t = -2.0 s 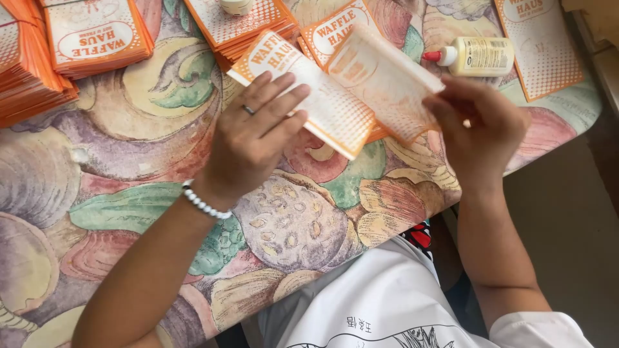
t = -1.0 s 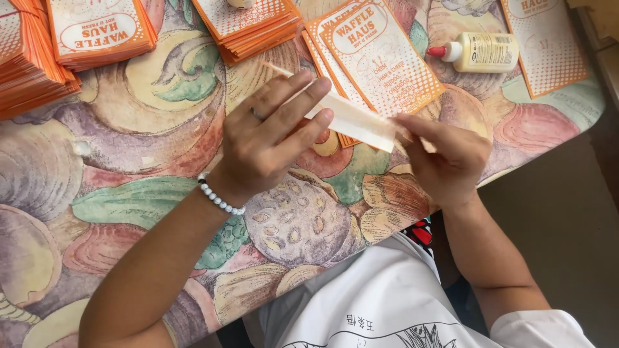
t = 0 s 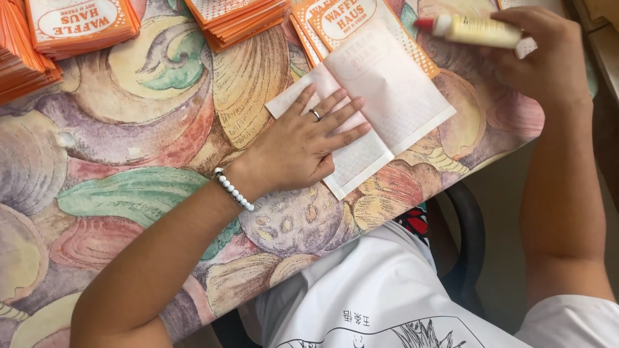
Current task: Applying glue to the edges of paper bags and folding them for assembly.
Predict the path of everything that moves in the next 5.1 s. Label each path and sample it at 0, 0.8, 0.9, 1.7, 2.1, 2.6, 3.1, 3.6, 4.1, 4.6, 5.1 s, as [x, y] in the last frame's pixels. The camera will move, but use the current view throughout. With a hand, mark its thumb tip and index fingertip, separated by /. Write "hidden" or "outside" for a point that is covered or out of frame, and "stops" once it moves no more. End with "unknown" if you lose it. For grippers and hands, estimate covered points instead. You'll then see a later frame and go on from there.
glue bottle with red nozzle: [476, 31] [402, 182] [402, 183] [417, 180] [420, 176] [428, 176] [440, 168] [442, 162] [434, 171] [446, 168] [484, 146]
left hand: [336, 160]/[371, 127] [351, 190]/[378, 133] [348, 192]/[378, 132] [346, 194]/[377, 133] [344, 194]/[376, 132] [344, 195]/[375, 131] [346, 195]/[376, 131] [346, 195]/[376, 131] [344, 195]/[374, 131] [344, 194]/[375, 130] [352, 195]/[378, 129]
right hand: [502, 51]/[495, 22] [378, 189]/[402, 166] [376, 195]/[390, 167] [404, 181]/[457, 168] [412, 173]/[468, 169] [421, 172]/[485, 169] [427, 157]/[459, 148] [439, 152]/[487, 159] [426, 162]/[442, 154] [435, 157]/[464, 149] [489, 137]/[544, 133]

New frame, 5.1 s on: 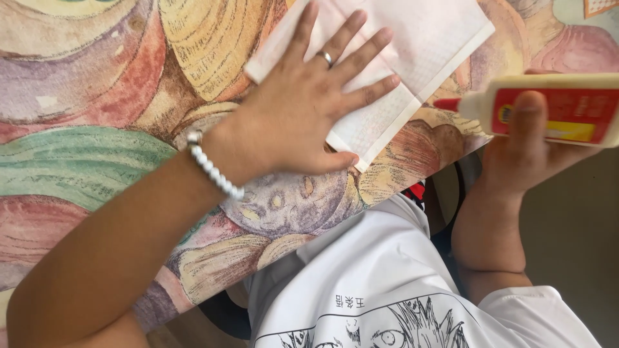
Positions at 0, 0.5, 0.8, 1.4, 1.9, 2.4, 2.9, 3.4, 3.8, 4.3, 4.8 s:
orange and white Waffle Haus paper bag: [373, 50] [312, 84] [320, 102] [332, 102] [351, 95] stops
glue bottle with red nozzle: [544, 109] [599, 107] [591, 111] [454, 200] [421, 209] [440, 205] [450, 203] [456, 204] [448, 204] [476, 191] [493, 187]
left hand: [361, 166]/[400, 79] [277, 139]/[346, 107] [361, 160]/[367, 99] [360, 172]/[379, 116] [353, 183]/[366, 128] [341, 189]/[361, 131] stops
right hand: [534, 95]/[614, 93] outside/[613, 79] outside/[615, 84] [427, 198]/[438, 179] [390, 207]/[399, 190] [412, 194]/[485, 200] [421, 192]/[442, 175] [433, 191]/[457, 181] [419, 194]/[439, 177] [451, 174]/[474, 165] [474, 167]/[539, 174]

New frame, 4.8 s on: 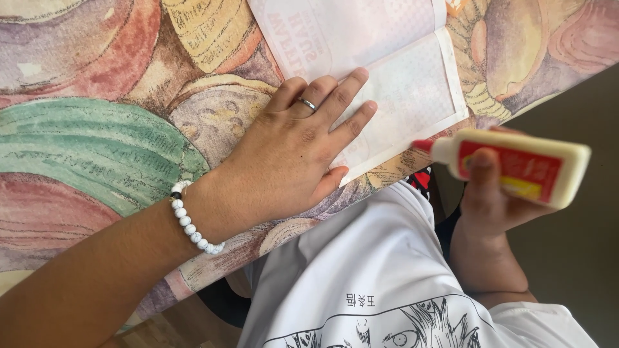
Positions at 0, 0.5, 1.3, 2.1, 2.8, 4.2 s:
glue bottle with red nozzle: [510, 166] [533, 155] [543, 151] [554, 141] [524, 167] [586, 160]
left hand: [347, 169]/[371, 106] [346, 169]/[371, 104] [346, 168]/[371, 104] [346, 167]/[371, 104] [353, 174]/[389, 129] [373, 156]/[381, 116]
right hand: [489, 146]/[561, 151] [517, 135]/[582, 148] [517, 132]/[578, 140] [542, 125]/[613, 134] [475, 190]/[448, 144] [553, 168]/[548, 138]

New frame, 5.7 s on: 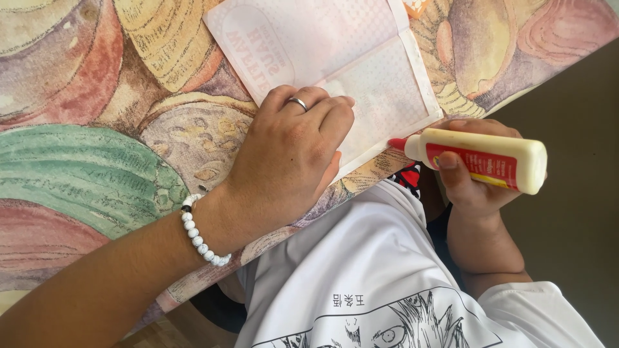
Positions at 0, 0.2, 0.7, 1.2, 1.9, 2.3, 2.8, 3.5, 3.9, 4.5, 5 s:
orange and white Waffle Haus paper bag: [324, 79] [322, 80] [322, 80] [322, 80] [321, 77] [322, 68] [342, 77] [376, 185] [322, 205] [347, 103] [338, 115]
glue bottle with red nozzle: [474, 159] [509, 141] [531, 128] [530, 135] [567, 15] outside stops
left hand: [332, 143]/[347, 112] [329, 137]/[348, 111] [326, 147]/[335, 132] [326, 149]/[334, 132] [328, 129]/[338, 127] [300, 136]/[321, 137] [298, 146]/[313, 153] [165, 20]/[170, 42] [301, 130]/[251, 104] [275, 118]/[188, 138] [272, 123]/[142, 168]
right hand: [442, 151]/[473, 134] [487, 124]/[512, 111] [516, 111]/[571, 112] [510, 116]/[548, 112] [532, 2]/[548, 1] [407, 38]/outside [347, 34]/outside [455, 136]/[398, 129] [354, 155]/[303, 129] [392, 101]/outside [378, 108]/outside

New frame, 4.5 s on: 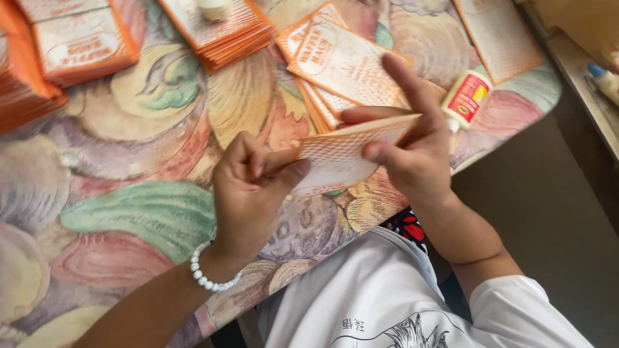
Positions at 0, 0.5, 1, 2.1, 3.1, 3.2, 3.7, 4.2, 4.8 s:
orange and white Waffle Haus paper bag: [343, 157] [337, 159] [348, 162] [300, 169] [331, 149] [333, 149] [333, 146] [336, 154] [340, 191]
left hand: [304, 165]/[258, 175] [305, 160]/[247, 179] [302, 168]/[243, 200] [312, 181]/[246, 156] [261, 134]/[210, 162] [260, 133]/[210, 161] [257, 129]/[208, 155] [264, 139]/[217, 160] [298, 223]/[299, 221]
right hand: [368, 154]/[390, 60] [362, 159]/[433, 64] [369, 154]/[406, 83] [320, 174]/[303, 78] [387, 131]/[437, 52] [389, 130]/[440, 51] [406, 127]/[465, 44] [405, 112]/[462, 35] [322, 195]/[312, 179]

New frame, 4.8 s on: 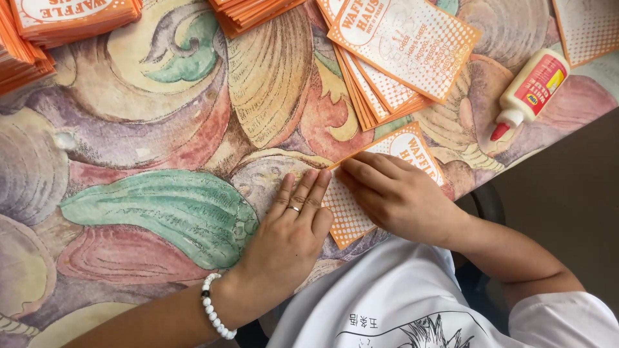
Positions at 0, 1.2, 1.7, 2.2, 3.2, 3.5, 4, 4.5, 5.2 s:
left hand: [323, 222]/[322, 218] [317, 236]/[316, 220] [311, 236]/[319, 217] [322, 233]/[322, 214] [322, 233]/[321, 215] [328, 234]/[323, 220] [327, 227]/[319, 225] [330, 229]/[322, 219] [322, 233]/[320, 217]
right hand: [353, 193]/[341, 173] [358, 178]/[348, 163] [430, 131]/[414, 124] [356, 183]/[336, 168] [387, 155]/[363, 153] [381, 168]/[357, 158] [389, 166]/[356, 155] [409, 156]/[378, 141] [406, 164]/[359, 143]

